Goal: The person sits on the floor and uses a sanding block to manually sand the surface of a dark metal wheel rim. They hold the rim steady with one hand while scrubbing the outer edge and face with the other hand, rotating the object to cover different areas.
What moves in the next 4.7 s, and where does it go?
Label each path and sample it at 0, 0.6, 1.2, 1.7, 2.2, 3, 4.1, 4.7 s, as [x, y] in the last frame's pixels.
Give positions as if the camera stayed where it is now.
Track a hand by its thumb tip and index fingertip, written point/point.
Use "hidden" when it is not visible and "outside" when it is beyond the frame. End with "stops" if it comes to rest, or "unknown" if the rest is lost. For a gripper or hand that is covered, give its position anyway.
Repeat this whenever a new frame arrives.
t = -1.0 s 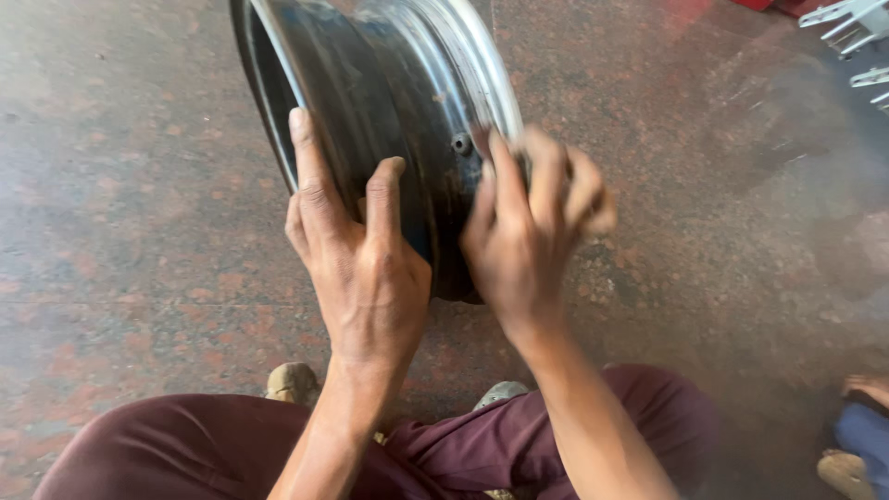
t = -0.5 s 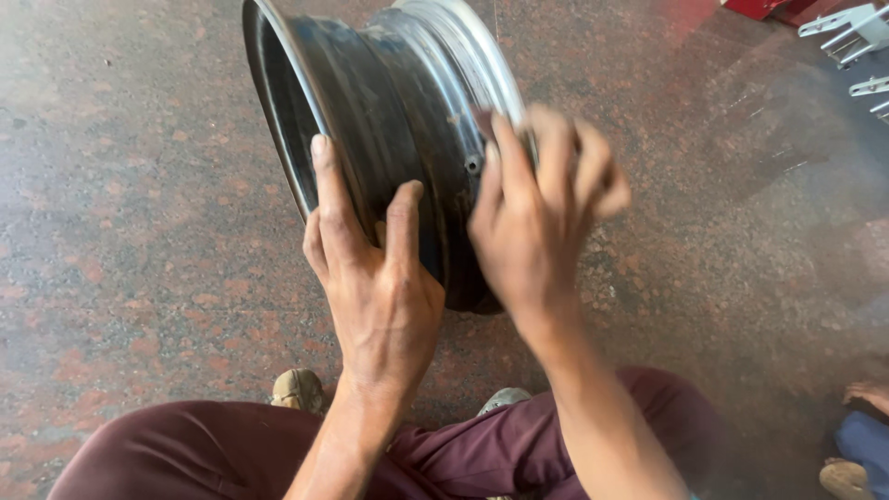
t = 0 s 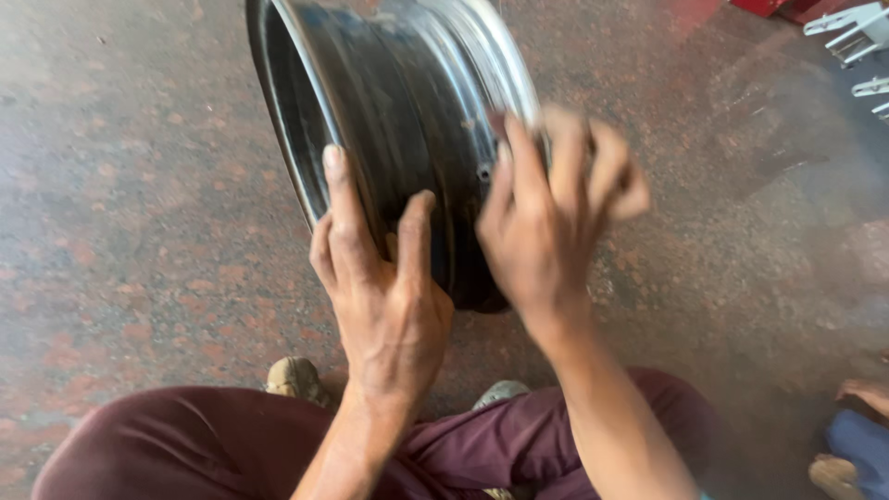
dark metal wheel rim: [399, 139] [406, 157] [406, 162] [405, 156] [401, 164] [403, 164] [401, 174] [409, 182]
reddish-brown sanding block: [500, 132] [507, 196] [500, 171] [501, 190] [492, 156] [502, 200] [673, 107] [533, 223]
left hand: [397, 253]/[416, 203] [387, 240]/[412, 197] [382, 226]/[403, 190] [381, 225]/[405, 188] [384, 227]/[402, 191] [380, 228]/[405, 187] [390, 290]/[415, 234] [418, 311]/[430, 279]
right hand: [501, 155]/[508, 137] [506, 202]/[513, 178] [506, 200]/[509, 171] [503, 216]/[503, 189] [497, 183]/[494, 159] [497, 216]/[508, 192] [678, 142]/[651, 154] [531, 245]/[540, 205]

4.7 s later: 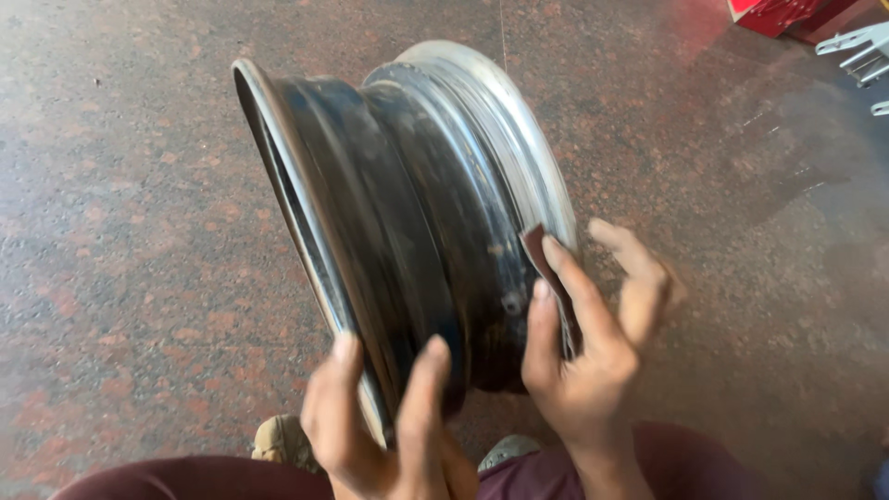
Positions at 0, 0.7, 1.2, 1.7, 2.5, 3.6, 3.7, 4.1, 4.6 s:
dark metal wheel rim: [410, 229] [421, 301] [401, 281] [392, 265] [395, 253] [401, 262] [407, 272] [396, 269] [392, 265]
reddish-brown sanding block: [547, 271] [512, 188] [517, 258] [467, 126] [488, 173] [503, 175] [483, 149] [488, 197] [492, 167]
left hand: [419, 372]/[431, 341] [371, 282]/[269, 193] [369, 298]/[277, 213] [371, 323]/[286, 237] [370, 330]/[301, 246] [377, 336]/[312, 252] stops
right hand: [545, 295]/[555, 252] [516, 223]/[523, 187] [511, 269]/[516, 231] [481, 159]/[478, 134] [489, 196]/[482, 167] [510, 210]/[506, 187] [494, 174]/[488, 152] [490, 214]/[489, 187] [505, 201]/[506, 176]

